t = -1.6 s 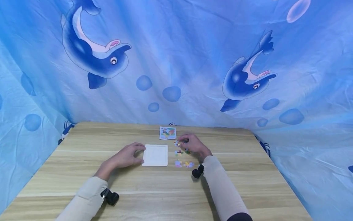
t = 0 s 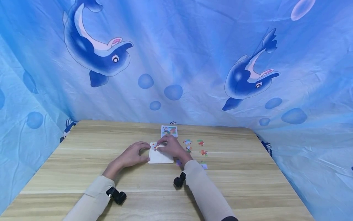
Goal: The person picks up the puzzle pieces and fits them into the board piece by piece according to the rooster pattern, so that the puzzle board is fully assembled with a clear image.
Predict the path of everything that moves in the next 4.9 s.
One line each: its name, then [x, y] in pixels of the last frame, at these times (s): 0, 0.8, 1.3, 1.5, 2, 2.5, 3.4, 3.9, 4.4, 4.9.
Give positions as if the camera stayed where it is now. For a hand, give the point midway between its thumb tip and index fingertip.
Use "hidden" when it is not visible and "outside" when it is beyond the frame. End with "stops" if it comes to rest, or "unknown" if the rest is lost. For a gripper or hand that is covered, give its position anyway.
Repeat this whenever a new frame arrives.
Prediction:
sky blue and green puzzle piece: [188, 142] [188, 142] [188, 142] [188, 142] [188, 142] [188, 142] [187, 142] [182, 141] [171, 144] [163, 146]
right hand: [153, 147] [152, 147] [163, 143] [175, 140] [187, 142] [186, 142] [186, 143] [181, 143] [170, 145] [162, 147]

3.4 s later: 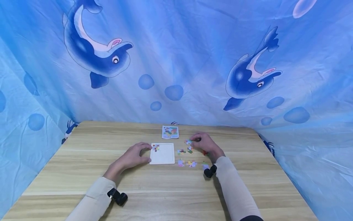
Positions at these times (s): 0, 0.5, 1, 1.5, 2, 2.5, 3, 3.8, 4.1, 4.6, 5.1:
sky blue and green puzzle piece: [189, 142] [184, 142] [172, 145] [165, 146] stops
right hand: [187, 143] [182, 143] [171, 146] [163, 148] [161, 148] [160, 148] [161, 148] [198, 141] [201, 142] stops

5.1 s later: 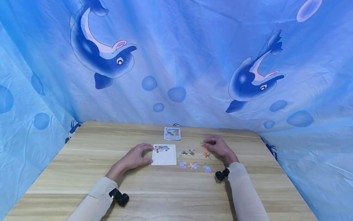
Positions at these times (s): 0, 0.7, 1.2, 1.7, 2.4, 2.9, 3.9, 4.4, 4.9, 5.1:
green and red puzzle piece: [204, 145] [202, 145] [195, 144] [188, 144] [174, 148] [171, 148] stops
right hand: [203, 145] [202, 145] [194, 144] [185, 144] [172, 148] [169, 149] [168, 150] [176, 152] [181, 156] [181, 156]

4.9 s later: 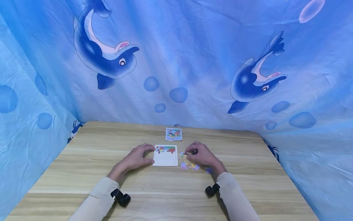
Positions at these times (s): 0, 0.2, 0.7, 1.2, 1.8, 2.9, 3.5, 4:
puzzle piece with dark rooster chest: [184, 154] [184, 154] [184, 154] [179, 154] [164, 154] [159, 155] stops
right hand: [183, 156] [183, 157] [183, 157] [177, 155] [163, 155] [157, 156] stops

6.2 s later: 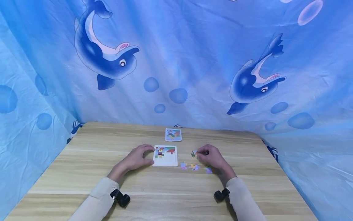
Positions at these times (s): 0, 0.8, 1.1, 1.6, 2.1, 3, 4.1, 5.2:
puzzle piece with green rooster wing: [194, 153] [194, 153] [195, 153] [188, 152] [174, 153] [166, 155] stops
right hand: [195, 156] [193, 156] [193, 156] [188, 155] [174, 154] [164, 156] [162, 157] [184, 154]

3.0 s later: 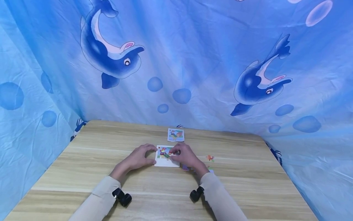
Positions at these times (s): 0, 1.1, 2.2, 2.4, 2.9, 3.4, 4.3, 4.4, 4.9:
orange puzzle piece with rooster tail: [210, 158] [210, 158] hidden hidden [210, 158] [211, 157] [199, 155] [196, 154] [182, 154]
right hand: [166, 156] [164, 157] [187, 155] [199, 157] [211, 160] [210, 161] [199, 157] [196, 156] [181, 155]

